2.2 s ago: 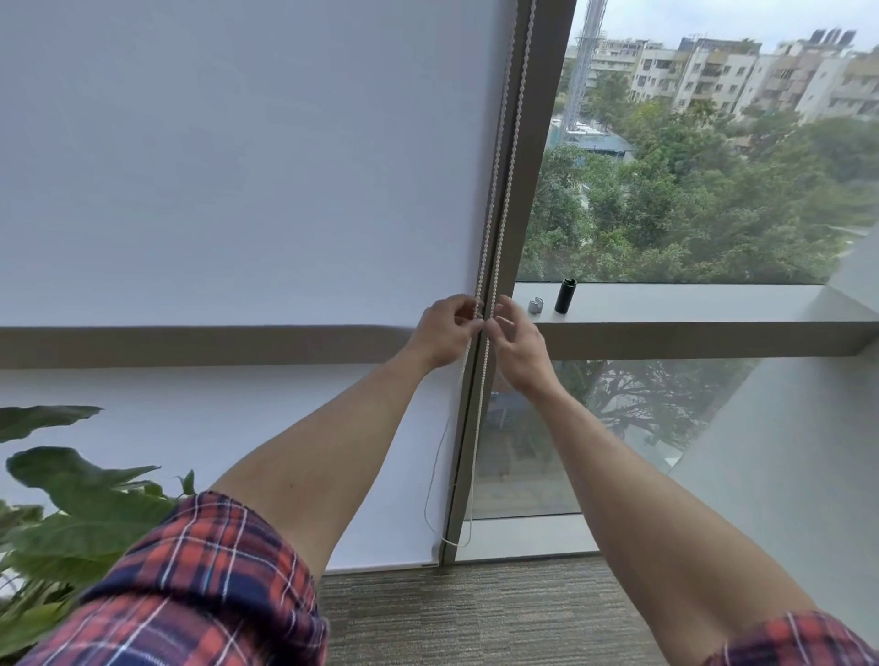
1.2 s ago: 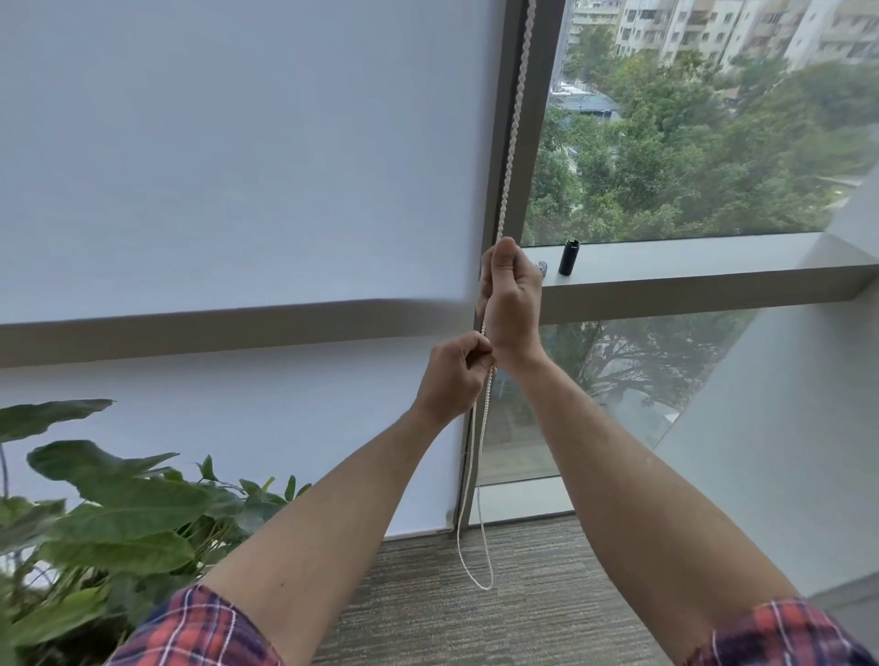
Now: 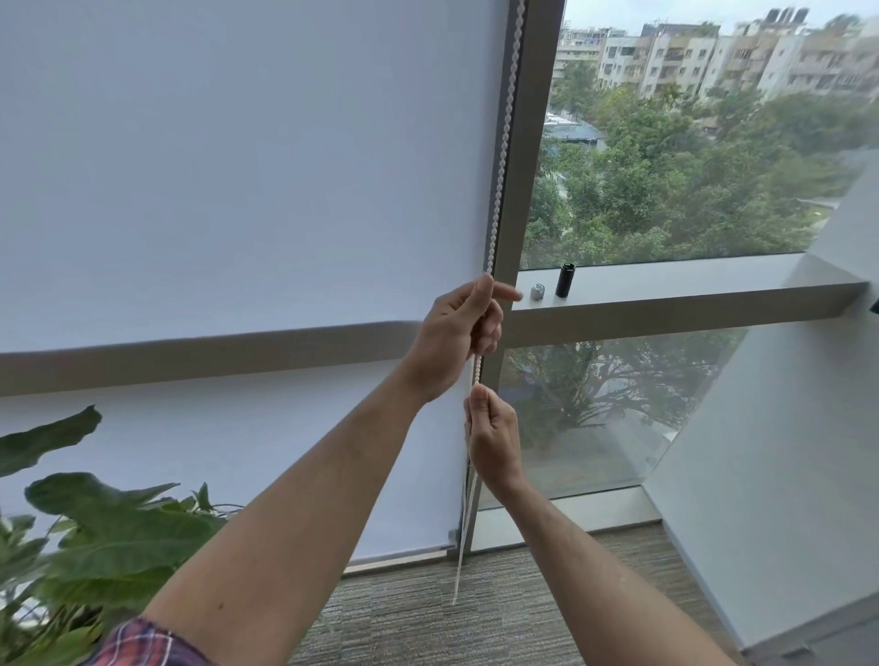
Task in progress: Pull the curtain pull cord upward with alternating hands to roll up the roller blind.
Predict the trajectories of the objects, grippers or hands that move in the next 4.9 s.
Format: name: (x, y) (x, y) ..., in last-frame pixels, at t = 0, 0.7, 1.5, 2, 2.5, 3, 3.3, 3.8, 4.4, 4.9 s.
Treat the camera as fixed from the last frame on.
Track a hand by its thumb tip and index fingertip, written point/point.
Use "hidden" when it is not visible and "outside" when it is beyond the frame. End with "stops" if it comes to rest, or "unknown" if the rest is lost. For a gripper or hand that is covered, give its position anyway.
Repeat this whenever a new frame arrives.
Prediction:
white beaded pull cord: (478, 364) (490, 341) (491, 378) (485, 352) (490, 350) (486, 332) (486, 343) (497, 381) (492, 354) (487, 337)
wide white roller blind: (240, 268) (258, 270) (258, 269) (251, 261) (261, 263) (252, 259) (252, 261) (251, 256) (254, 254) (254, 248)
left hand: (490, 281)/(520, 303) (488, 349)/(501, 386) (489, 397)/(506, 428) (456, 322)/(486, 330) (496, 287)/(514, 326) (483, 340)/(493, 378) (481, 362)/(495, 399) (492, 400)/(497, 438) (467, 308)/(498, 321) (486, 294)/(509, 338)
right hand: (476, 386)/(473, 419) (491, 405)/(473, 388) (499, 302)/(486, 337) (480, 365)/(467, 399) (478, 412)/(470, 445) (492, 412)/(472, 383) (514, 276)/(471, 288) (507, 290)/(491, 324) (488, 370)/(473, 399) (471, 416)/(465, 445)

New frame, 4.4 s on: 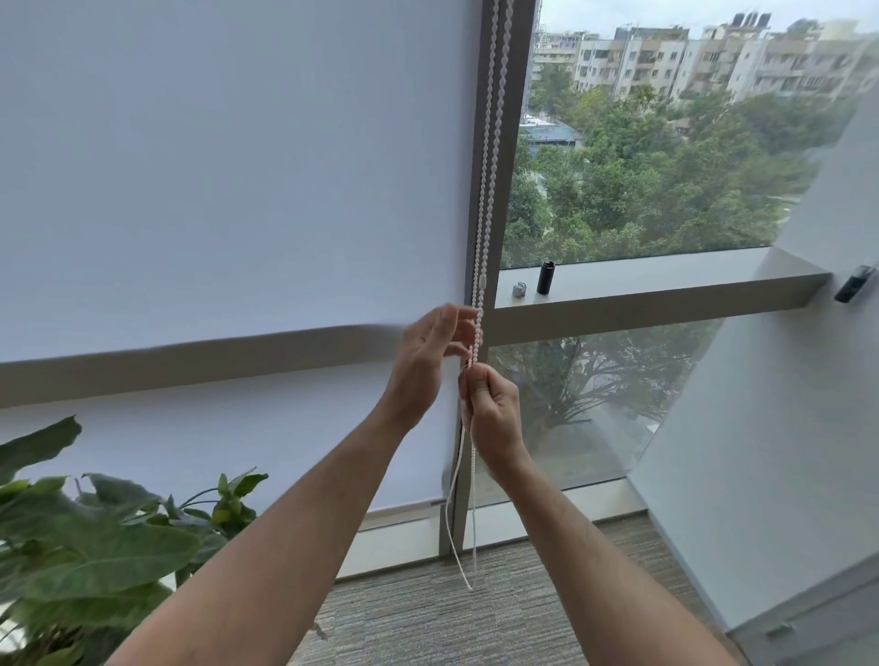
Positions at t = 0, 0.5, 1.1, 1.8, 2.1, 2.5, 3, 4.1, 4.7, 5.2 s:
white beaded pull cord: (475, 350) (470, 334) (475, 347) (478, 344) (472, 350) (460, 376) (462, 340) (491, 334) (482, 367) (472, 337)
wide white roller blind: (233, 258) (233, 250) (222, 252) (228, 249) (218, 243) (210, 242) (223, 232) (234, 227) (225, 217) (224, 208)
left hand: (449, 306)/(480, 318) (466, 291)/(490, 333) (471, 361)/(486, 402) (460, 410)/(479, 454) (419, 349)/(454, 367) (458, 267)/(490, 302) (457, 347)/(470, 381) (450, 369)/(483, 396) (480, 277)/(504, 315) (470, 349)/(484, 389)
right hand: (471, 366)/(458, 395) (457, 413)/(452, 441) (498, 316)/(454, 328) (483, 305)/(467, 339) (467, 363)/(450, 392) (457, 395)/(447, 426) (480, 408)/(452, 407) (484, 344)/(471, 372) (467, 434)/(461, 464) (471, 415)/(450, 394)

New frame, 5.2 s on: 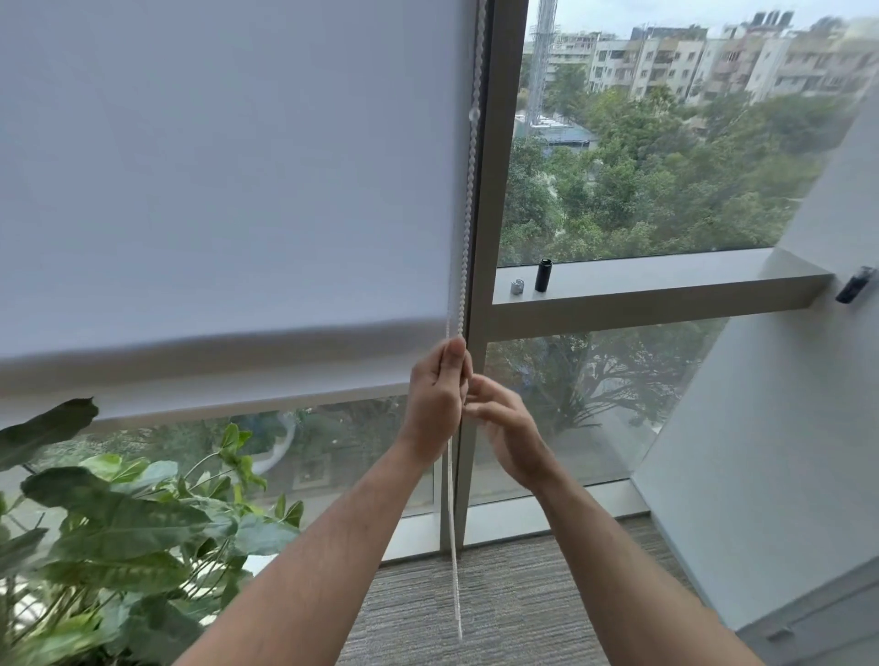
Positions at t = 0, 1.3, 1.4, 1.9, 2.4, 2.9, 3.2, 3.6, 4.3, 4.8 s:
white beaded pull cord: (460, 327) (460, 351) (462, 351) (459, 336) (465, 339) (458, 331) (467, 296) (467, 310) (477, 311) (478, 253)
wide white roller blind: (231, 203) (225, 175) (223, 172) (209, 162) (204, 131) (219, 122) (222, 107) (219, 92) (218, 45) outside
left hand: (459, 338)/(471, 376) (424, 345)/(453, 331) (426, 311)/(460, 308) (452, 288)/(473, 323) (459, 381)/(475, 413) (461, 395)/(493, 412) (434, 251)/(475, 268) (464, 217)/(489, 263) (475, 343)/(488, 381) (429, 262)/(476, 274)
right hand: (460, 402)/(442, 382) (456, 381)/(447, 412) (456, 388)/(446, 420) (425, 422)/(413, 435) (479, 214)/(434, 218) (466, 246)/(449, 279) (458, 305)/(443, 334) (454, 352)/(456, 381) (491, 150)/(444, 164) (474, 227)/(450, 265)

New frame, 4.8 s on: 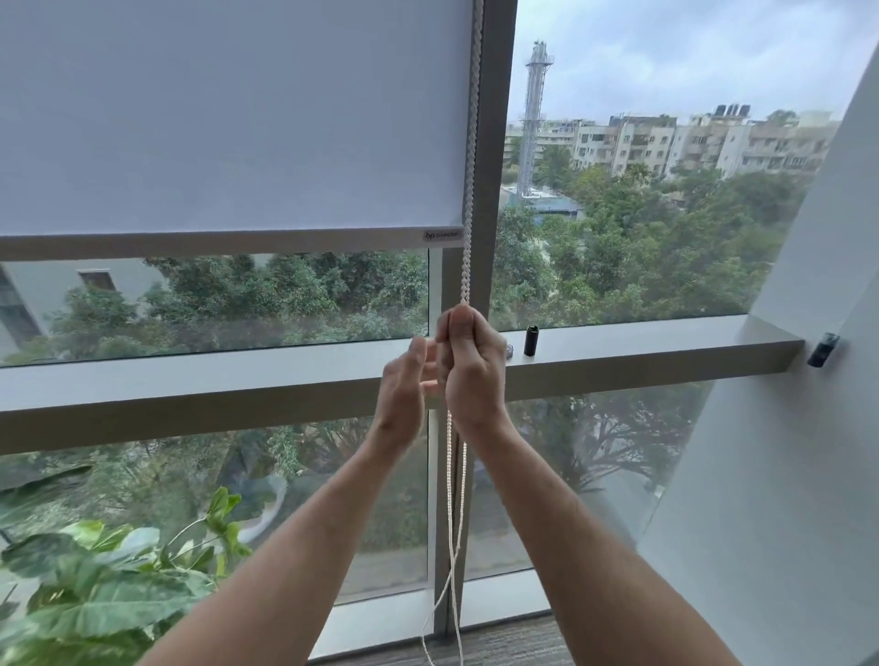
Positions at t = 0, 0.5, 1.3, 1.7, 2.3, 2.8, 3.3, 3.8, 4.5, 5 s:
white beaded pull cord: (461, 330) (467, 319) (457, 222) (483, 213) (490, 130) (490, 146) (485, 74) (478, 82) (504, 17) outside
wide white roller blind: (233, 126) (185, 22) outside outside outside outside outside outside hidden hidden
left hand: (420, 335)/(462, 345) (472, 146)/(514, 172) (447, 267)/(481, 283) (484, 284)/(500, 318) (434, 69)/(480, 100) outside/(532, 2) (486, 130)/(515, 173) (487, 191)/(506, 237) outside outside
right hand: (458, 307)/(436, 341) (461, 343)/(442, 379) (508, 52)/(460, 65) (497, 41)/(473, 48) (489, 145)/(460, 173) (487, 211)/(463, 252) outside/(473, 22) outside (495, 101)/(469, 168) outside/(491, 26)

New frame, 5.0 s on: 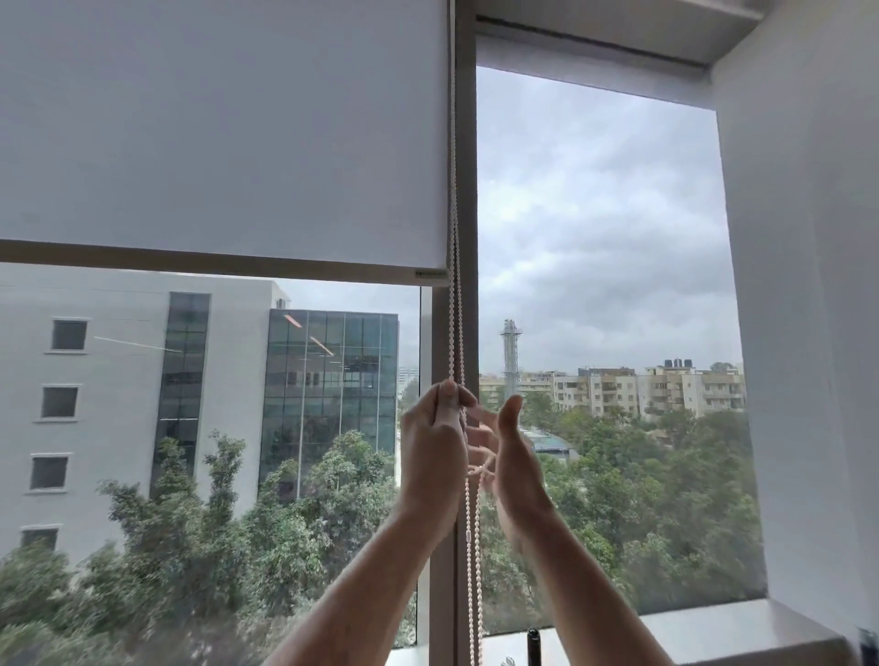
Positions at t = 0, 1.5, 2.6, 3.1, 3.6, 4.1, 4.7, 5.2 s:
white beaded pull cord: (453, 371) (447, 381) (461, 338) (467, 267) (454, 313) (444, 248) (461, 311) (457, 222)
wide white roller blind: (224, 136) (220, 66) outside outside outside outside outside outside
left hand: (446, 390)/(480, 411) (447, 271)/(476, 285) (455, 390)/(485, 417) (418, 384)/(462, 397) (446, 196)/(477, 219) (444, 260)/(475, 277) (454, 351)/(483, 380) (411, 260)/(452, 291)
right hand: (510, 400)/(457, 408) (444, 443)/(419, 470) (471, 202)/(435, 200) (470, 276)/(433, 282) (454, 354)/(421, 373) (494, 274)/(444, 290) (468, 182)/(427, 178) (453, 244)/(418, 231)

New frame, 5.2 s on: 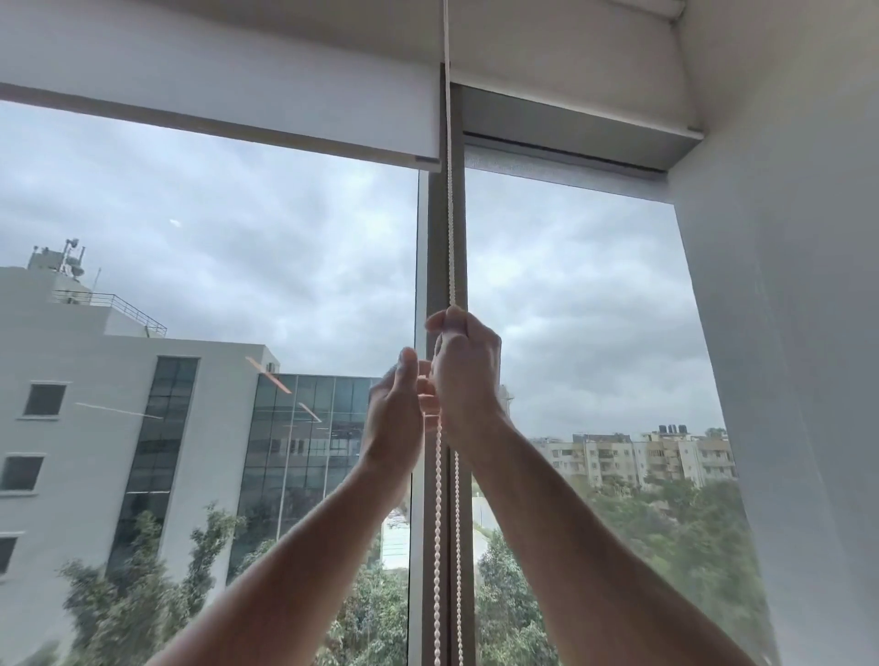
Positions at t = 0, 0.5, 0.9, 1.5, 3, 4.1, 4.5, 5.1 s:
white beaded pull cord: (450, 323) (439, 364) (435, 293) (449, 332) (438, 262) (449, 279) (458, 356) (459, 562)
wide white roller blind: (222, 69) (213, 41) (202, 21) outside outside outside (371, 68) hidden
left hand: (410, 353)/(446, 380) (443, 260)/(470, 282) (428, 282)/(456, 311) (446, 347)/(470, 383) (438, 281)/(465, 297) (433, 276)/(453, 301) (457, 368)/(463, 364) (466, 577)/(470, 577)
right hand: (446, 341)/(416, 330) (435, 388)/(403, 406) (474, 340)/(426, 361) (456, 242)/(425, 235) (470, 224)/(440, 260) (453, 300)/(422, 317) (456, 387)/(430, 384) (456, 592)/(437, 586)

